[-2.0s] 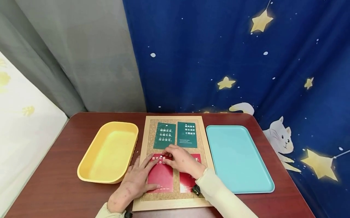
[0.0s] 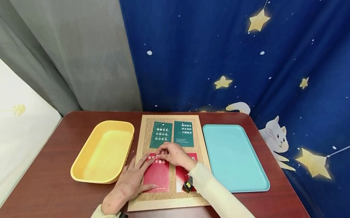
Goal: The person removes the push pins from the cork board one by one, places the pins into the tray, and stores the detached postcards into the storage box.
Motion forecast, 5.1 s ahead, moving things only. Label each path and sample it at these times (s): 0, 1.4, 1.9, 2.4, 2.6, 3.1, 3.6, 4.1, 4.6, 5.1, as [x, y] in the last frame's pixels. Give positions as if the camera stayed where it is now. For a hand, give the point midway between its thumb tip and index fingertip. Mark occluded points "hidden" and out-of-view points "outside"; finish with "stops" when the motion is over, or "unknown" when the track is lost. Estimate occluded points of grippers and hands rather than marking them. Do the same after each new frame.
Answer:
small push pin: [156, 156] [157, 155] [157, 155] [158, 155] [158, 155] [158, 155] [161, 154] [168, 151] [175, 148] [187, 142]
right hand: [153, 157] [154, 156] [154, 156] [155, 157] [155, 157] [155, 157] [158, 154] [165, 151] [173, 148] [185, 143]

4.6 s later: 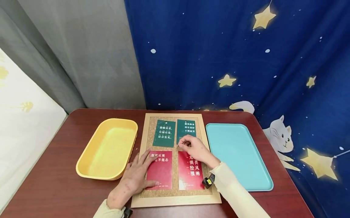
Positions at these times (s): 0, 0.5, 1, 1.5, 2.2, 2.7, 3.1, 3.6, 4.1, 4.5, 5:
small push pin: [178, 146] [190, 141] [195, 140] [199, 139] [207, 139] [211, 140] [214, 141] [215, 142] [214, 148] hidden hidden
right hand: [176, 146] [187, 141] [193, 140] [197, 138] [205, 139] [209, 139] [211, 140] [212, 141] [211, 141] [208, 142] [203, 144]

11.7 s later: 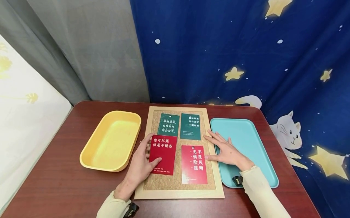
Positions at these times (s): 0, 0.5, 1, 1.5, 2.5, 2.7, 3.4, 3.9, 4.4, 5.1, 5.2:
red postcard with two horizontal lines of white text: [162, 155] [160, 155] [158, 151] [155, 150] [143, 139] [140, 138] [130, 134] [124, 132] [119, 132] stops
left hand: [154, 147] [154, 146] [150, 143] [147, 142] [133, 134] [129, 133] [120, 129] [113, 128] [106, 129] stops

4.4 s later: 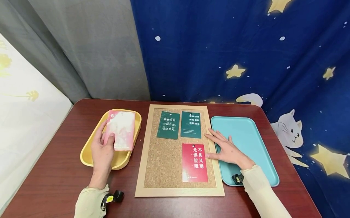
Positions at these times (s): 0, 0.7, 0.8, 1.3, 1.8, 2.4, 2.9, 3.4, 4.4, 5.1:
red postcard with two horizontal lines of white text: [120, 131] [120, 131] [119, 132] [116, 131] [120, 136] [119, 136] [121, 138] stops
left hand: [106, 127] [106, 128] [105, 127] [102, 128] [105, 129] [106, 129] [107, 129] [115, 132] [139, 137] [149, 141]

